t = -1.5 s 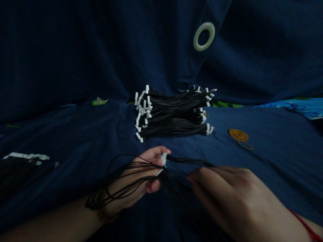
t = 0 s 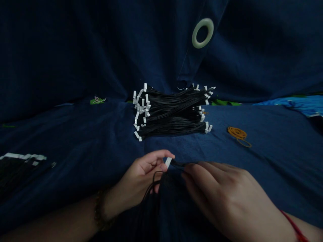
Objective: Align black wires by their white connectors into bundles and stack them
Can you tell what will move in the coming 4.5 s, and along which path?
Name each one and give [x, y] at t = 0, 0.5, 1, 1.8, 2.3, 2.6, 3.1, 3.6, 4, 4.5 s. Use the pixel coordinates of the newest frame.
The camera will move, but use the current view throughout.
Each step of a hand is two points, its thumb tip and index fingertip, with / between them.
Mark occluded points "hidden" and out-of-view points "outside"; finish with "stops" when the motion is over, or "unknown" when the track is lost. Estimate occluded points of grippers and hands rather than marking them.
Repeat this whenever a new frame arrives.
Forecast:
black wire bundle with white connectors: [166, 173] [166, 173] [162, 164] [162, 164] [162, 162] [162, 163] [160, 162] [161, 162] [163, 168] [164, 171]
left hand: [171, 166]/[173, 158] [169, 162]/[173, 156] [159, 157]/[162, 146] [162, 156]/[164, 148] [161, 155]/[163, 147] [162, 156]/[164, 147] [161, 156]/[163, 147] [162, 157]/[163, 146] [163, 164]/[165, 151] [165, 163]/[168, 154]
right hand: [192, 178]/[193, 188] [188, 173]/[185, 177] [196, 188]/[183, 194] [209, 163]/[203, 174] [228, 163]/[236, 188] [203, 191]/[182, 176] [202, 177]/[201, 191] [271, 100]/[241, 108] [193, 177]/[191, 181] [192, 176]/[189, 180]

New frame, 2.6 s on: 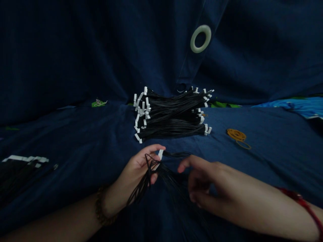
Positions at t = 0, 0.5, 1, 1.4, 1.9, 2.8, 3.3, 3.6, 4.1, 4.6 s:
black wire bundle with white connectors: [162, 165] [161, 164] [161, 164] [163, 170] [164, 173] [165, 173] [160, 166] [161, 169] stops
left hand: [162, 158]/[164, 149] [162, 158]/[164, 149] [163, 160]/[163, 148] [163, 167]/[165, 153] [165, 165]/[168, 156] [167, 166]/[169, 158] [157, 160]/[159, 149] [159, 160]/[160, 152] [161, 159]/[162, 151] [161, 160]/[163, 153]
right hand: [203, 193]/[182, 178] [202, 179]/[200, 193] [266, 104]/[238, 112] [192, 179]/[190, 183] [192, 178]/[189, 182] [190, 178]/[184, 180] unknown

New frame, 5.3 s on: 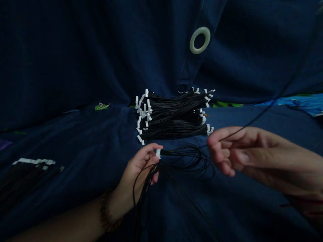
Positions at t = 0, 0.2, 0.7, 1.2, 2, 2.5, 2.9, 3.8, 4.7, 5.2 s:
black wire bundle with white connectors: [161, 165] [161, 165] [165, 172] [167, 174] [164, 168] [162, 166] [165, 171] [165, 171] [164, 169] [167, 176]
left hand: [159, 157]/[161, 148] [160, 157]/[161, 149] [163, 163]/[166, 155] [167, 165]/[169, 157] [167, 160]/[167, 153] [160, 158]/[161, 150] [165, 159]/[166, 152] [165, 159]/[164, 151] [163, 158]/[163, 152] [169, 167]/[169, 160]

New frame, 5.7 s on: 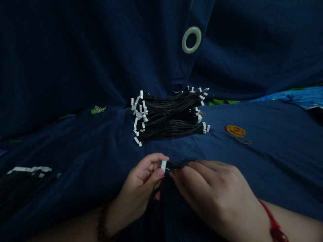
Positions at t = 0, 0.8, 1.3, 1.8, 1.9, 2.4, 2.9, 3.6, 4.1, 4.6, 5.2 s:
black wire bundle with white connectors: [164, 177] [165, 177] [166, 178] [167, 179] [164, 175] [158, 167] [159, 169] [158, 170] [156, 170] [157, 169] [158, 173]
left hand: [166, 167]/[167, 160] [170, 167]/[170, 161] [168, 170]/[171, 163] [169, 171]/[171, 164] [166, 165]/[168, 158] [156, 160]/[156, 149] [158, 159]/[158, 150] [156, 157]/[156, 150] [158, 158]/[158, 150] [158, 160]/[158, 151] [158, 165]/[160, 155]
right hand: [180, 179]/[184, 192] [181, 181]/[180, 193] [182, 181]/[180, 191] [181, 180]/[178, 186] [186, 175]/[185, 176] [199, 188]/[188, 197] [175, 187]/[166, 190] [167, 180]/[164, 189] [184, 175]/[175, 176] [249, 106]/[223, 116] [190, 184]/[189, 195]

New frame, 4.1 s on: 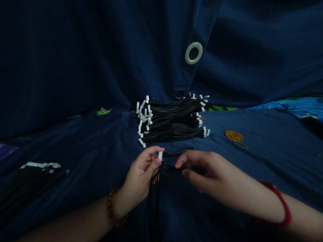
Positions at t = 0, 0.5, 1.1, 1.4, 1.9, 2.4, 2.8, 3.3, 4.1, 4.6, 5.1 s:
black wire bundle with white connectors: [162, 167] [163, 166] [164, 170] [165, 173] [168, 176] [161, 165] [164, 170] [163, 164] [166, 173] [168, 174] [163, 166]
left hand: [164, 157]/[163, 150] [163, 158]/[163, 151] [164, 163]/[165, 155] [164, 164]/[166, 157] [170, 167]/[172, 160] [160, 157]/[160, 149] [166, 159]/[164, 153] [164, 159]/[162, 150] [166, 164]/[168, 158] [171, 167]/[172, 161] [165, 159]/[164, 152]
right hand: [187, 172]/[179, 173] [243, 113]/[222, 120] [193, 180]/[192, 190] [192, 180]/[193, 191] [188, 179]/[189, 190] [193, 186]/[192, 201] [188, 178]/[180, 181] [247, 107]/[245, 105] [190, 175]/[186, 182] [188, 177]/[185, 185] [210, 178]/[210, 180]

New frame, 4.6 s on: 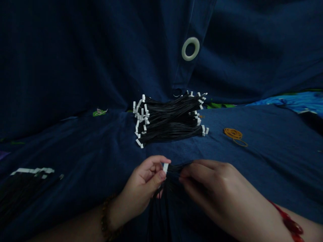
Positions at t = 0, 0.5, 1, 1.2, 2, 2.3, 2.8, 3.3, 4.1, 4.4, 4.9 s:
black wire bundle with white connectors: [166, 177] [161, 168] [162, 174] [161, 172] [160, 169] [160, 172] [161, 171] [159, 168] [163, 176] [163, 177] [166, 179]
left hand: [169, 169]/[170, 163] [162, 161]/[161, 153] [163, 162]/[164, 156] [161, 162]/[162, 155] [161, 160]/[159, 153] [159, 162]/[159, 154] [161, 163]/[159, 154] [159, 160]/[157, 152] [162, 168]/[163, 160] [162, 167]/[163, 159] [166, 172]/[165, 164]
right hand: [187, 179]/[184, 188] [209, 180]/[210, 182] [186, 183]/[185, 198] [179, 183]/[172, 199] [183, 188]/[172, 198] [176, 188]/[169, 190] [176, 179]/[175, 190] [214, 172]/[211, 181] [184, 185]/[184, 193] [185, 181]/[185, 189] [183, 186]/[182, 194]

